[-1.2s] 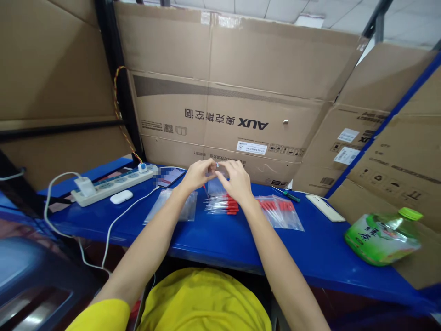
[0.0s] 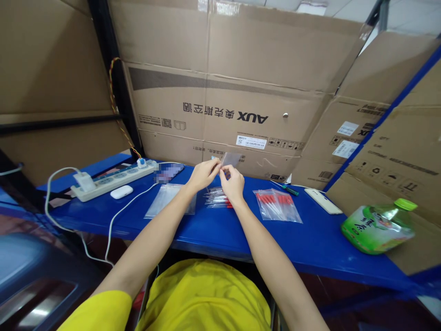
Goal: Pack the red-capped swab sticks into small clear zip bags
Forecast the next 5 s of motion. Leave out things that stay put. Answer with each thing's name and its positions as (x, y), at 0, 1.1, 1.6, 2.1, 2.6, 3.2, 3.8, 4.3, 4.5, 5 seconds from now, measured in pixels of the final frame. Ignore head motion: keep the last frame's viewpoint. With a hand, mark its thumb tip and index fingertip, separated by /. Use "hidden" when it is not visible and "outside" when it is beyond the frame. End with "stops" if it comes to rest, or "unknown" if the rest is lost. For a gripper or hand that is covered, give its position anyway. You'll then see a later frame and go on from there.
small clear zip bag: (228, 164) (226, 165) (222, 166) (229, 157) (220, 165) (212, 166) (205, 166) (181, 160) stops
left hand: (221, 166)/(221, 170) (223, 170)/(220, 177) (217, 163)/(215, 169) (213, 155)/(213, 162) (210, 153)/(209, 158) (207, 151)/(218, 159) (207, 156)/(211, 161) (178, 149)/(184, 154) (173, 150)/(182, 154) (170, 150)/(181, 150)
right hand: (220, 170)/(221, 173) (225, 168)/(224, 175) (224, 168)/(225, 173) (232, 165)/(238, 164) (221, 171)/(231, 162) (222, 171)/(220, 171) (212, 174)/(212, 173) (203, 179)/(204, 175) (202, 181)/(201, 178) (212, 165)/(213, 161)

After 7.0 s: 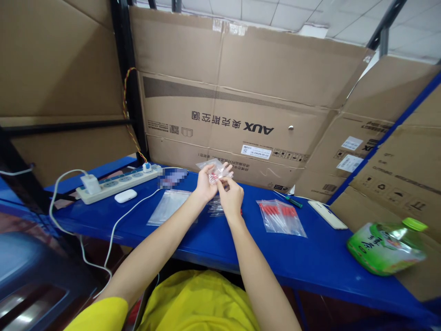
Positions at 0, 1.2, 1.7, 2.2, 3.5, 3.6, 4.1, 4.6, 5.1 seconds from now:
small clear zip bag: (214, 170) (201, 173) (202, 175) (199, 177) (198, 180) (201, 180) (211, 181) stops
red-capped swab stick: (216, 176) (198, 181) (199, 181) (196, 183) (195, 185) (197, 186) hidden hidden hidden
red-capped swab stick: hidden hidden hidden hidden (233, 189) (230, 189) (218, 192) (213, 188) (212, 187)
left hand: (216, 166)/(225, 161) (197, 171)/(199, 160) (198, 172)/(200, 161) (197, 173)/(196, 164) (199, 175)/(196, 169) (202, 175)/(200, 170) (213, 176)/(214, 171) (215, 177)/(218, 170) (216, 177)/(220, 172)
right hand: (219, 181)/(217, 181) (205, 191)/(207, 193) (206, 190)/(207, 192) (211, 189)/(210, 185) (246, 192)/(246, 191) (244, 193)/(243, 192) (221, 195)/(221, 195) stops

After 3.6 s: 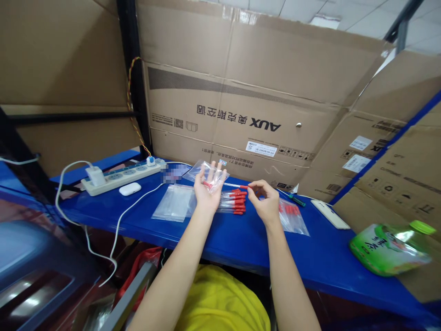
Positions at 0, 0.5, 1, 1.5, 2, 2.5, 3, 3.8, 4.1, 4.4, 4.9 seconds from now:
small clear zip bag: (205, 176) (216, 176) (218, 176) (219, 175) (218, 175) (210, 176) (209, 176) (202, 178) (208, 177) (217, 177) (219, 177)
red-capped swab stick: (235, 186) (223, 188) (218, 184) (217, 183) (217, 182) hidden hidden hidden hidden hidden hidden
red-capped swab stick: hidden hidden hidden hidden hidden hidden (232, 197) (243, 183) (237, 186) (225, 186) (222, 184)
left hand: (207, 170)/(205, 165) (218, 172)/(219, 166) (220, 172)/(223, 166) (221, 173)/(225, 167) (221, 173)/(224, 168) (212, 172)/(211, 164) (211, 173)/(210, 165) (203, 173)/(200, 165) (210, 172)/(209, 166) (219, 174)/(221, 168) (223, 175)/(226, 167)
right hand: (249, 189)/(248, 189) (226, 191)/(226, 191) (227, 191)/(223, 191) (227, 190)/(223, 191) (226, 191)/(223, 190) (246, 193)/(243, 190) (240, 203)/(240, 199) (256, 189)/(257, 189) (245, 191)/(246, 191) (230, 191)/(228, 189) (230, 190)/(229, 190)

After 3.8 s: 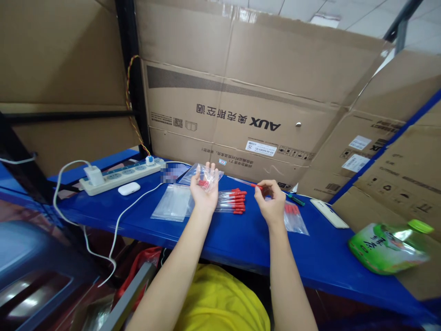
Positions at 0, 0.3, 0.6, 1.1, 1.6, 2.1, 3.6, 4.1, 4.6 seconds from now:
small clear zip bag: (201, 177) (208, 177) (217, 177) (219, 177) (219, 177) (212, 178) (208, 179) (215, 178) (219, 179)
red-capped swab stick: (243, 182) (237, 185) (224, 186) (221, 184) (219, 183) hidden hidden hidden hidden
red-capped swab stick: hidden hidden hidden hidden hidden hidden (244, 182) (226, 183) (225, 183)
left hand: (202, 172)/(199, 164) (209, 172)/(209, 166) (218, 174)/(220, 167) (222, 175)/(226, 167) (223, 175)/(226, 167) (215, 174)/(215, 168) (210, 174)/(209, 166) (218, 174)/(222, 166) (222, 176)/(231, 169)
right hand: (256, 189)/(257, 188) (245, 190)/(245, 190) (229, 191)/(228, 189) (230, 190)/(229, 189) (232, 192)/(225, 191) (245, 193)/(244, 193) (261, 185)/(259, 184) (236, 190)/(235, 187) (235, 187)/(233, 185)

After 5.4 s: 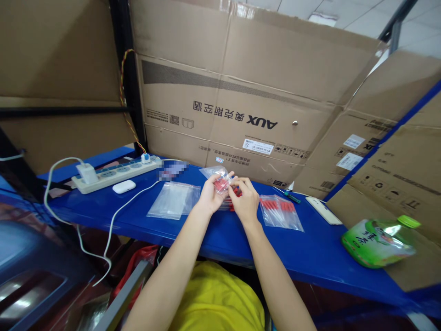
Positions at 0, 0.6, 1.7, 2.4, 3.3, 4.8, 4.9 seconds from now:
small clear zip bag: (217, 177) (216, 177) (206, 179) (211, 178) (218, 179) (244, 173) (242, 175)
red-capped swab stick: hidden hidden (231, 191) (228, 181) (223, 178) hidden hidden
left hand: (222, 176)/(228, 170) (221, 173)/(229, 167) (209, 173)/(208, 168) (215, 173)/(217, 166) (224, 179)/(225, 169) (221, 156)/(217, 149) (240, 153)/(240, 152)
right hand: (230, 186)/(230, 187) (230, 188)/(226, 185) (242, 194)/(242, 194) (237, 187)/(238, 186) (234, 184)/(239, 179) (249, 161)/(250, 156) (248, 165)/(248, 158)

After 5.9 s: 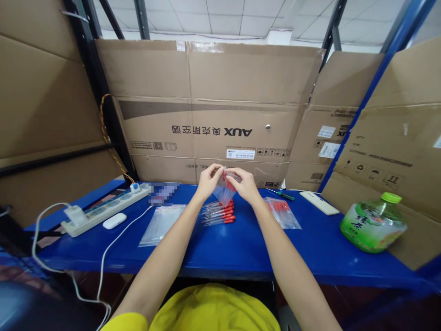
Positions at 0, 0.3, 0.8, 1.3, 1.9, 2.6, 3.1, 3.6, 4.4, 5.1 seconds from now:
small clear zip bag: (225, 188) (225, 187) (224, 188) (223, 188) (224, 187) (223, 186) (228, 185) (229, 189) (233, 195) (233, 194)
left hand: (224, 169)/(224, 172) (225, 169)/(223, 173) (225, 169)/(223, 172) (225, 168)/(223, 171) (223, 167)/(221, 171) (218, 165)/(217, 171) (224, 168)/(222, 173) (229, 172)/(227, 177) (236, 176)/(232, 180) (235, 176)/(231, 180)
right hand: (227, 177)/(224, 173) (228, 177)/(225, 177) (229, 177)/(225, 174) (230, 177)/(225, 176) (229, 178)/(225, 174) (233, 176)/(234, 177) (239, 172)/(240, 170) (232, 177)/(231, 178) (232, 177)/(236, 181) (232, 178)/(236, 182)

